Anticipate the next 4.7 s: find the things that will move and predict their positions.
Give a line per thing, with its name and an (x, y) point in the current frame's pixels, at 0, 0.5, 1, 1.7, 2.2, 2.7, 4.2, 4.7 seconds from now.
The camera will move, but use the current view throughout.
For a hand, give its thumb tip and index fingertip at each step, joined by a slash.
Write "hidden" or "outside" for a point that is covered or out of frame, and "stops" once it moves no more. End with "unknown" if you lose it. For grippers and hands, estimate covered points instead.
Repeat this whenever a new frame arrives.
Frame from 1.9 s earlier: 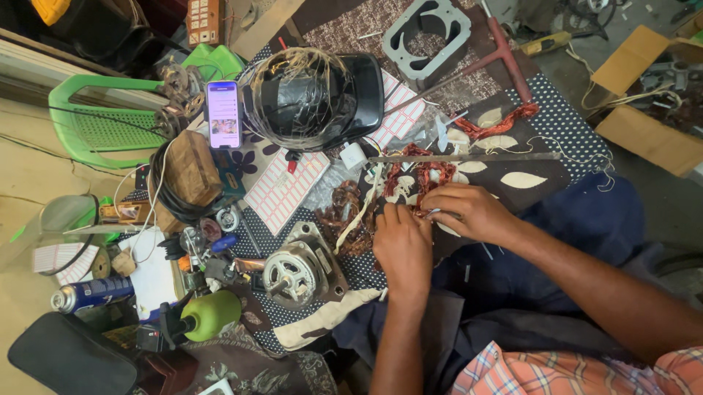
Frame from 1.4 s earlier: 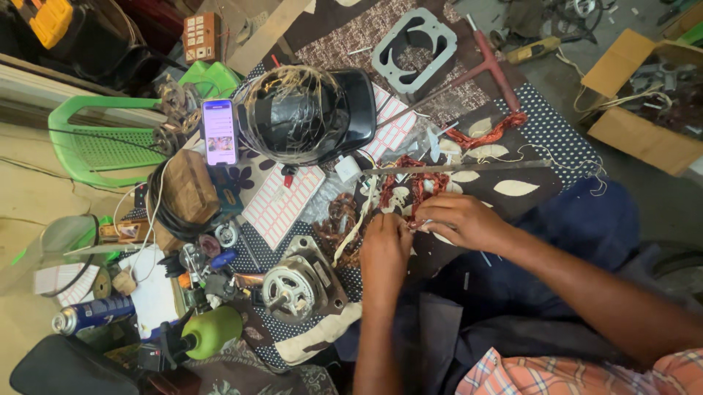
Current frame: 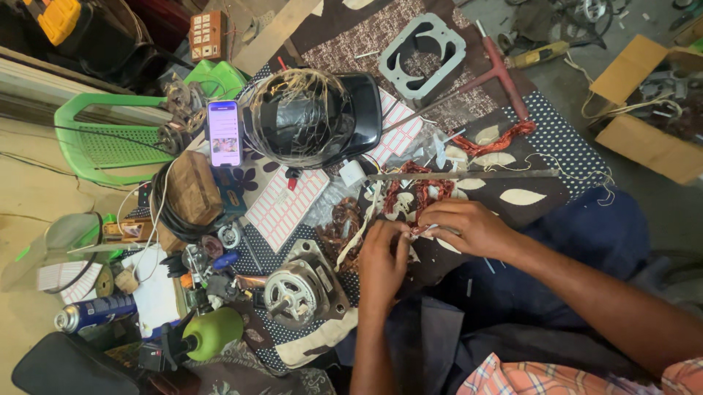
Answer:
left hand: (407, 235)/(404, 230) (407, 233)/(406, 230) (409, 237)/(413, 227) (410, 235)/(406, 233) (409, 238)/(406, 233) (405, 232)/(405, 232) (411, 239)/(412, 232) (412, 249)/(414, 236)

